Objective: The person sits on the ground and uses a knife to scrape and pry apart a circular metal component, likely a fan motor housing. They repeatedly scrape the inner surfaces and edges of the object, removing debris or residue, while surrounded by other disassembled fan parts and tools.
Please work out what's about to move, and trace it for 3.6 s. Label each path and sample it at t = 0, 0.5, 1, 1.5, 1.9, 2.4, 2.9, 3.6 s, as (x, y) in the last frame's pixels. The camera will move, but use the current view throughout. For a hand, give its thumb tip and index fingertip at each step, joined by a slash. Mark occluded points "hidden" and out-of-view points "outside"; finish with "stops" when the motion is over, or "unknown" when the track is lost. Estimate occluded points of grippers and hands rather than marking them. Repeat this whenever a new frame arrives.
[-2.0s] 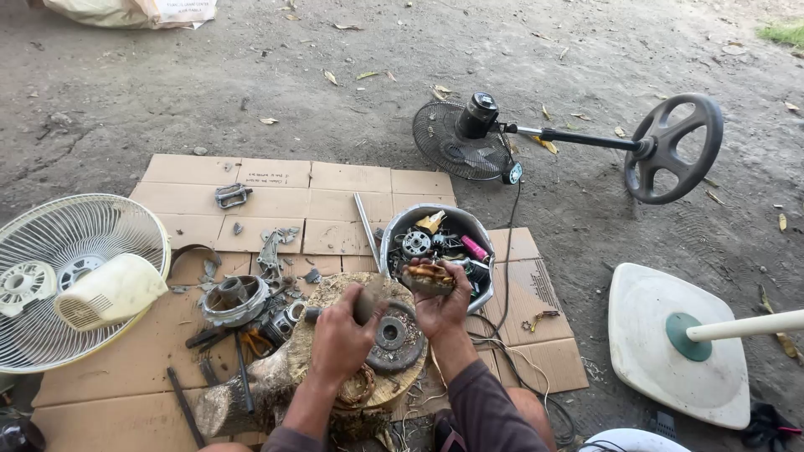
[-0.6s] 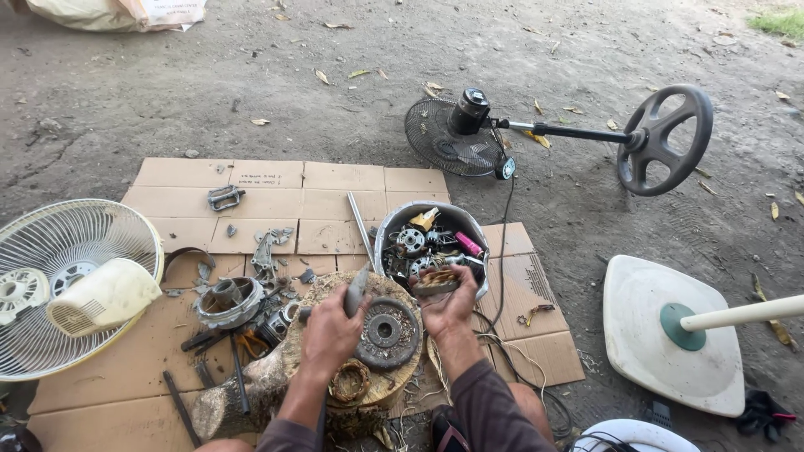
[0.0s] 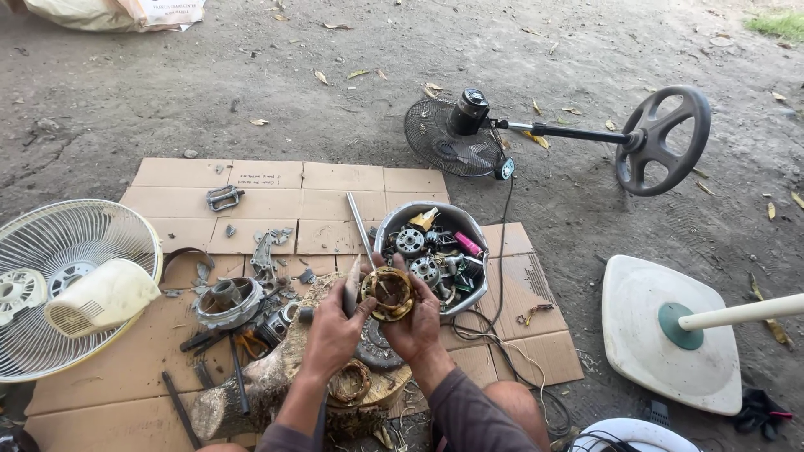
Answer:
copper-wound motor stator: (388, 294) (419, 281) (423, 279) (420, 282) stops
large steel knife: (348, 304) (379, 334) (390, 346) (388, 349) (390, 348) (395, 345) (389, 348) (354, 348)
left hand: (375, 305)/(356, 271) (403, 324)/(399, 326) (412, 321)/(401, 337) (411, 325)/(399, 337) (411, 320)/(396, 324) (416, 320)/(405, 328) (408, 321)/(397, 314) (385, 292)/(382, 321)
right hand: (412, 276)/(395, 250) (440, 270)/(412, 248) (441, 261)/(438, 256) (438, 270)/(430, 252) (434, 271)/(430, 259) (440, 264)/(428, 256) (436, 270)/(424, 258) (447, 264)/(434, 261)

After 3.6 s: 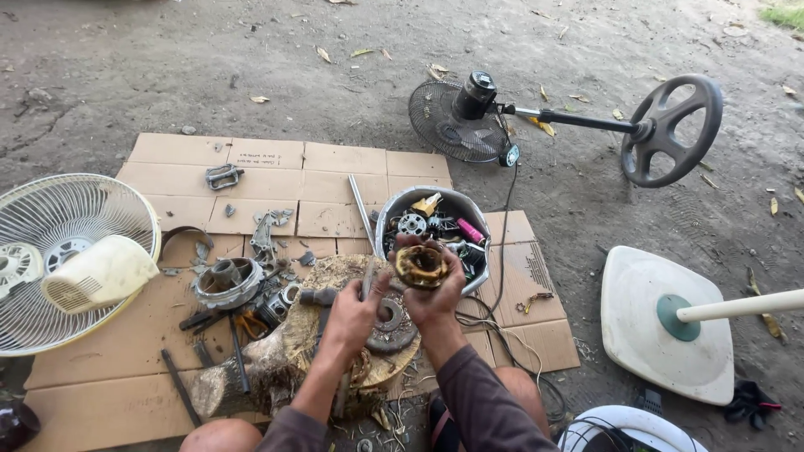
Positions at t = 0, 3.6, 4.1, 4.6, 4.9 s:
copper-wound motor stator: (421, 266) (367, 266) (364, 272) (371, 271) (383, 273)
left hand: (388, 272)/(384, 301) (354, 261)/(364, 272) (353, 263)/(360, 274) (357, 264)/(367, 275) (366, 270)/(379, 265)

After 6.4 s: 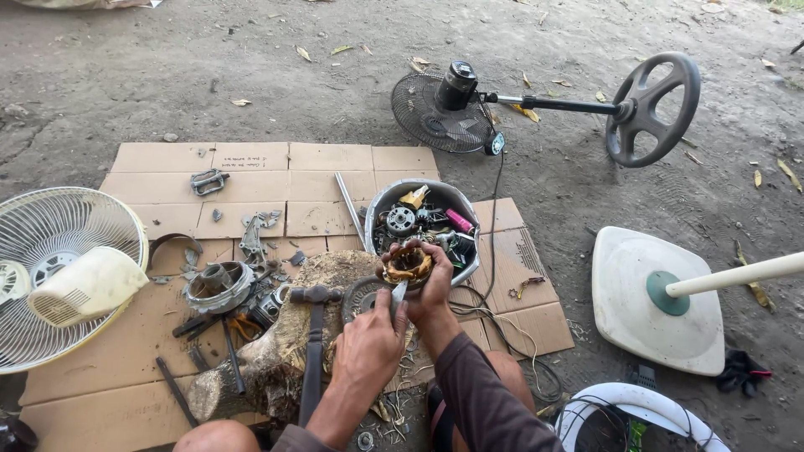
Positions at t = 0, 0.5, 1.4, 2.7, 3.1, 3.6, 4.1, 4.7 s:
large steel knife: (383, 334) (386, 330) (362, 358) (366, 358) (373, 359) (374, 359) (385, 355) (376, 360)
left hand: (403, 305)/(386, 296) (405, 301)/(396, 307) (381, 295)/(393, 306) (381, 299)/(389, 299) (394, 310)/(404, 307) (389, 307)/(397, 311) (397, 307)/(398, 305) (395, 306)/(406, 300)
right hand: (425, 246)/(414, 242) (432, 253)/(421, 246) (410, 251)/(394, 246) (422, 250)/(402, 247) (423, 248)/(406, 242) (414, 252)/(402, 246) (425, 247)/(411, 237) (416, 250)/(401, 240)

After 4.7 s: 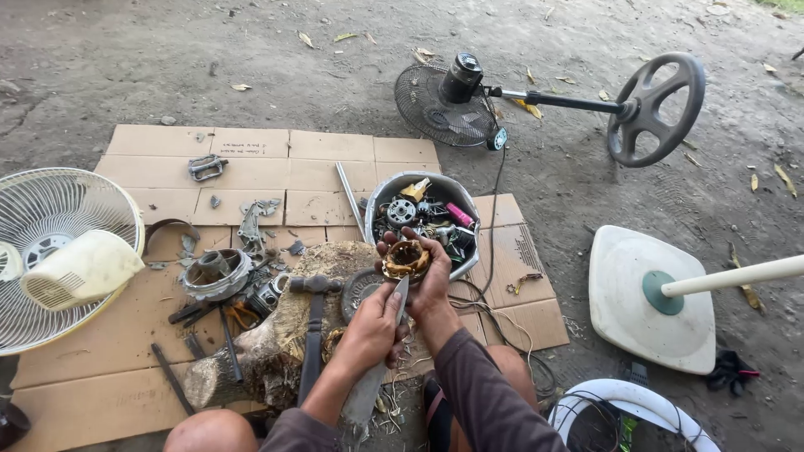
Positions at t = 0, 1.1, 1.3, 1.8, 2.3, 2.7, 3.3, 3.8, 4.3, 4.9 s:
copper-wound motor stator: (406, 260) (415, 258) (416, 258) (412, 258) (415, 255) (414, 256) (410, 262) (414, 255) (403, 259) (423, 252)
large steel knife: (379, 349) (392, 338) (389, 340) (373, 346) (377, 348) (374, 346) (378, 343) (385, 347) (381, 349) (376, 339)
right hand: (422, 241)/(408, 230) (431, 245)/(419, 231) (437, 244)/(421, 231) (429, 241)/(410, 231) (435, 243)/(414, 230) (431, 238)/(410, 227) (427, 246)/(410, 238) (431, 237)/(419, 227) (419, 244)/(408, 234) (439, 231)/(417, 220)

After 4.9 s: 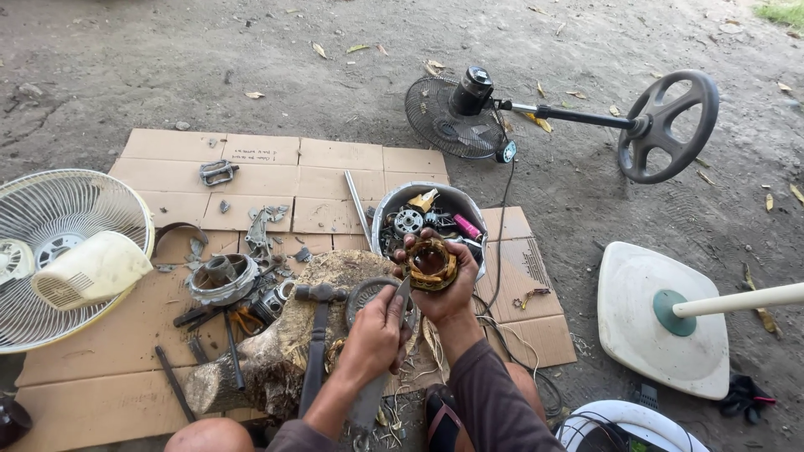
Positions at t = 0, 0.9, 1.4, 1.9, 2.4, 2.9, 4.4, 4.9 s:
large steel knife: (382, 352) (399, 353) (391, 358) (401, 357) (378, 352) (384, 353) (396, 354) (379, 348)
left hand: (402, 302)/(410, 292) (421, 312)/(427, 318) (407, 305)/(413, 307) (416, 309)/(419, 308) (398, 302)/(404, 303) (399, 302)/(402, 307) (416, 310)/(417, 308) (395, 300)/(405, 304)
right hand: (447, 245)/(426, 233) (452, 244)/(432, 230) (433, 250)/(422, 240) (444, 254)/(435, 240) (444, 250)/(426, 240) (438, 250)/(424, 242) (435, 255)/(420, 246) (451, 248)/(435, 238)

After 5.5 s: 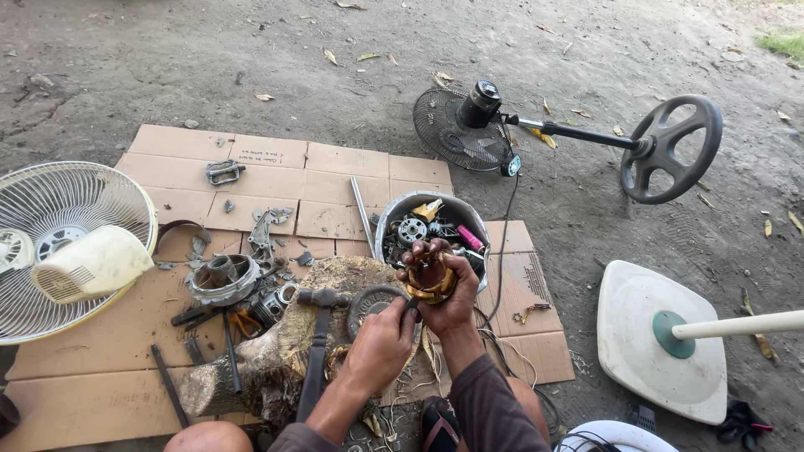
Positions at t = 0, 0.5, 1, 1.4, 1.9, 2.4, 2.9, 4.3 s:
copper-wound motor stator: (430, 279) (438, 275) (430, 276) (429, 278) (447, 269) (445, 274) (433, 272) (428, 278)
large steel knife: (384, 359) (402, 356) (394, 362) (397, 359) (393, 354) (385, 350) stops
right hand: (446, 260)/(435, 248) (457, 257)/(448, 247) (448, 256)/(436, 248) (445, 260)/(431, 251) (468, 254)/(447, 230) (470, 255)/(450, 234) (450, 255)/(440, 243) (448, 264)/(431, 256)

